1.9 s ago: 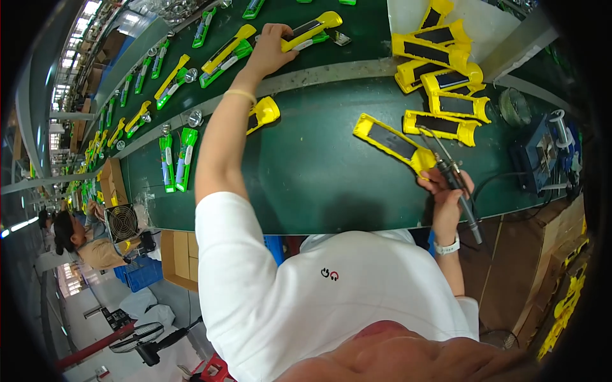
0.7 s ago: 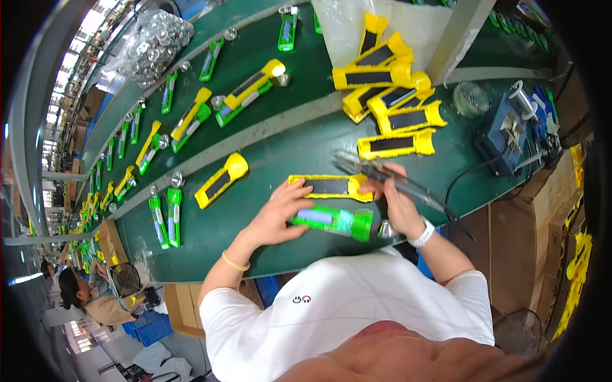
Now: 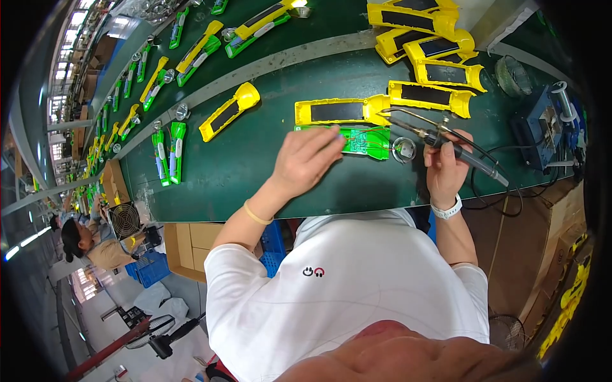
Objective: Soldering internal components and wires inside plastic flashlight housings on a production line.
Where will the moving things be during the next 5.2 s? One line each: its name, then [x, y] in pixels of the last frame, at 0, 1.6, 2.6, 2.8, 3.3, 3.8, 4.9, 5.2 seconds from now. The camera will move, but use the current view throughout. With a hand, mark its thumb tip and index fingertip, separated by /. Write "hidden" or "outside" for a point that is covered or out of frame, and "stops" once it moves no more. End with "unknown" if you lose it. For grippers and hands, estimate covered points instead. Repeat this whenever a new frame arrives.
soldering iron with solder feed tube: [451, 149] [443, 155] stops
left hand: [337, 155]/[340, 139] [344, 147]/[341, 138] [342, 154]/[353, 149] [343, 153]/[351, 148] [342, 149]/[343, 135] [349, 144]/[352, 140] stops
right hand: [445, 145]/[448, 134] [429, 149]/[436, 142] [424, 153]/[434, 147] [423, 153]/[433, 147] [426, 149]/[436, 143] [426, 150]/[435, 144] [416, 152]/[426, 147] [417, 151]/[428, 146]

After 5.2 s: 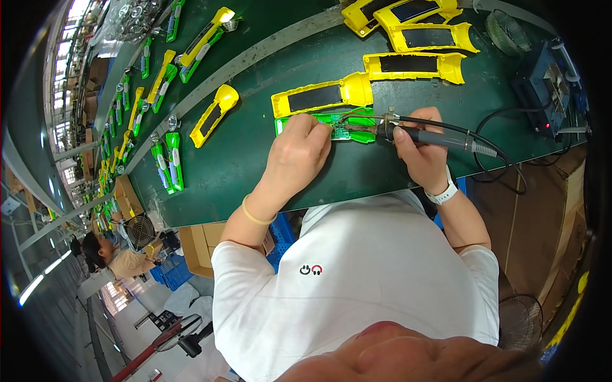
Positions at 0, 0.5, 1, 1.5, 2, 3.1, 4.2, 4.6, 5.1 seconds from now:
soldering iron with solder feed tube: [424, 136] [420, 134] [426, 136] [425, 135] [428, 134] [451, 126] [437, 135] [461, 133] [486, 108]
green flashlight housing with circuit board: [325, 126] [327, 126] [329, 125] [331, 126] [333, 125] [336, 122] stops
left hand: [324, 138]/[327, 131] [326, 136]/[327, 131] [331, 135]/[327, 132] [333, 132]/[331, 130] [336, 131]/[333, 129] [316, 155]/[309, 153] [335, 136]/[348, 128] [338, 137]/[349, 128] [366, 105]/[362, 96]
right hand: [396, 132]/[408, 125] [391, 135]/[400, 130] [396, 134]/[407, 127] [400, 131]/[412, 122] [402, 131]/[414, 122] [434, 117]/[444, 112] [412, 133]/[424, 126] [449, 125]/[455, 119] [484, 102]/[483, 96]

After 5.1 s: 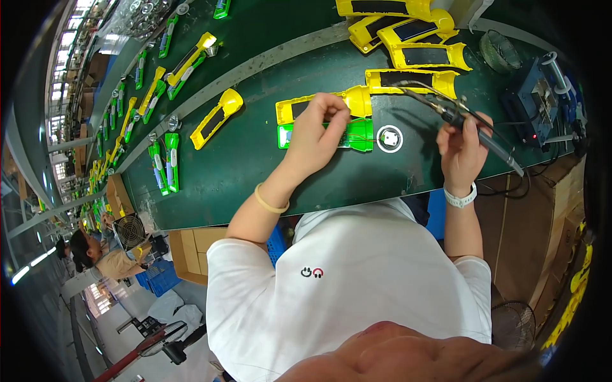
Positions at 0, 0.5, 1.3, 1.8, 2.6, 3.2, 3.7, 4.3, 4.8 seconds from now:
soldering iron with solder feed tube: [469, 127] [412, 98] [411, 133] [409, 121] [410, 121] [379, 126] [358, 126] [468, 118] [438, 129]
yellow flashlight shell with black panel: [323, 105] [318, 112] [320, 118] [315, 120] [322, 126] [316, 123] [310, 120] [320, 123] [322, 124]
green flashlight housing with circuit board: [325, 136] [302, 135] [299, 141] [297, 141] [297, 145] stops
yellow flashlight shell with black panel: [411, 81] [411, 81] [411, 81] [411, 81] [411, 81] [411, 81] [411, 81] [411, 81] [363, 99]
left hand: [351, 122]/[348, 113] [331, 123]/[329, 117] [324, 132]/[324, 129] [324, 128]/[325, 126] [326, 138]/[322, 128] [283, 120]/[283, 117] stops
right hand: [467, 121]/[466, 115] [394, 91]/[398, 83] [384, 134]/[396, 124] [388, 117]/[398, 104] [389, 117]/[397, 106] [355, 125]/[370, 111] [335, 127]/[349, 117] [469, 112]/[464, 102] [445, 127]/[439, 109]

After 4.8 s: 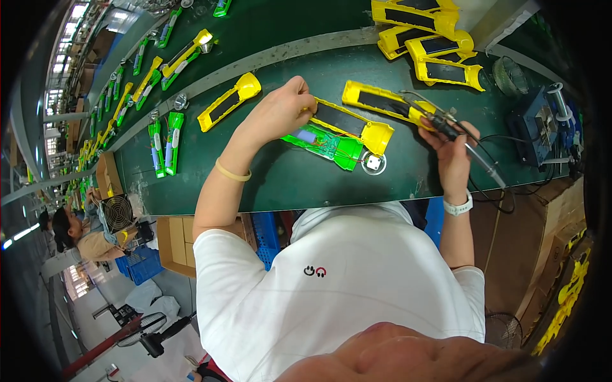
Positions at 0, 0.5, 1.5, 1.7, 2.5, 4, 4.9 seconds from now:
soldering iron with solder feed tube: [457, 139] [454, 143] [453, 143] [447, 141] [446, 131] [416, 137] [426, 144]
yellow flashlight shell with black panel: [346, 122] [343, 121] [329, 107] [287, 8] [273, 4] stops
green flashlight housing with circuit board: [321, 142] [321, 142] [320, 121] [280, 18] [261, 22] stops
yellow flashlight shell with black panel: [388, 103] [396, 95] [394, 99] [389, 94] [390, 87] [340, 76] [340, 76]
green flashlight housing with circuit board: hidden hidden hidden hidden [308, 75] [336, 115] [336, 113]
yellow flashlight shell with black panel: [229, 102] [229, 102] [229, 102] [216, 92] [217, 84] stops
left hand: [307, 115]/[310, 111] [309, 118]/[312, 106] [301, 126]/[306, 100] [275, 35]/[269, 12] [278, 83]/[286, 53] [337, 121]/[337, 116] [339, 125]/[348, 117]
right hand: [464, 138]/[458, 121] [457, 138]/[451, 124] [461, 145]/[453, 129] [457, 147]/[451, 129] [450, 127]/[437, 116] [398, 133]/[409, 127] [415, 140]/[425, 134]

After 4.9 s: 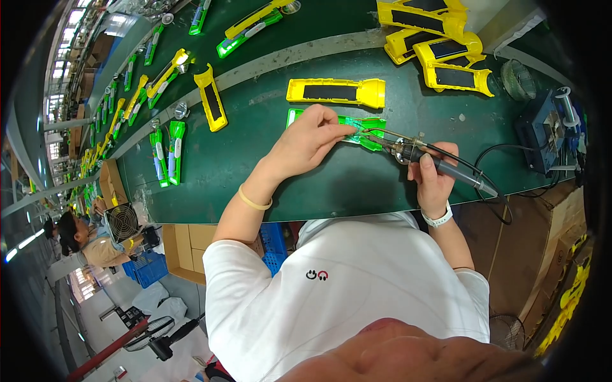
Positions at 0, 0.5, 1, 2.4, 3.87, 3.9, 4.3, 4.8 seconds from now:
soldering iron with solder feed tube: [432, 161] [430, 159] [427, 158] [453, 153] [444, 142] [443, 142] [434, 139] [455, 143]
yellow flashlight shell with black panel: [336, 92] [336, 92] [336, 92] [336, 92] [344, 110] stops
green flashlight housing with circuit board: [337, 128] [338, 128] [338, 128] [333, 127] [317, 128] stops
yellow flashlight shell with black panel: [210, 98] [210, 98] [210, 98] [205, 118] [212, 136] stops
left hand: [339, 141]/[349, 133] [339, 140]/[345, 135] [339, 139]/[343, 133] [214, 144]/[210, 125] [349, 126]/[350, 121] [350, 126]/[351, 122] [353, 123]/[351, 123] [354, 121]/[351, 121]
right hand: [421, 157]/[431, 150] [413, 154]/[425, 147] [408, 153]/[421, 145] [450, 145]/[451, 135] [427, 137]/[438, 130] [425, 137]/[436, 130] [414, 134]/[425, 128] [434, 136]/[444, 125]

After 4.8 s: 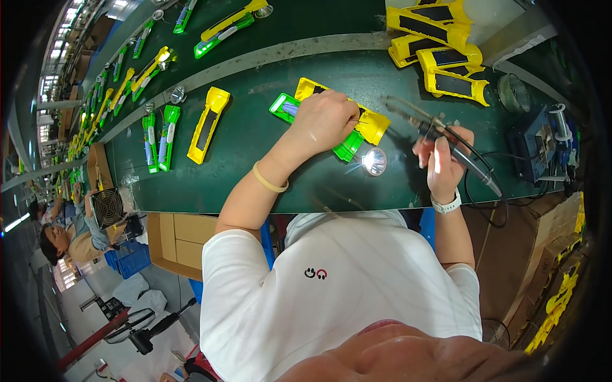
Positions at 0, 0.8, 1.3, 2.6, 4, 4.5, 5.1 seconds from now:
soldering iron with solder feed tube: [451, 148] [436, 135] [440, 137] [505, 134] [461, 145] [456, 149] [431, 128]
yellow flashlight shell with black panel: [342, 109] [355, 117] [354, 119] [350, 121] [311, 46] outside outside
green flashlight housing with circuit board: [317, 125] [327, 132] [330, 140] [330, 140] [303, 61] [288, 11] [288, 11]
yellow flashlight shell with black panel: [456, 86] [456, 86] [456, 86] [456, 86] [405, 94] [403, 87] [361, 107]
green flashlight housing with circuit board: hidden hidden hidden hidden outside outside [352, 122]
left hand: [352, 120]/[350, 120] [361, 132]/[361, 129] [322, 119]/[320, 108] [315, 105]/[314, 103] [288, 72]/[275, 49] outside [318, 141]/[331, 113]
right hand: [432, 140]/[442, 131] [420, 125]/[425, 119] [426, 128]/[434, 121] [510, 138]/[502, 122] [467, 147]/[459, 126] [464, 153]/[455, 136] [432, 122]/[419, 109]

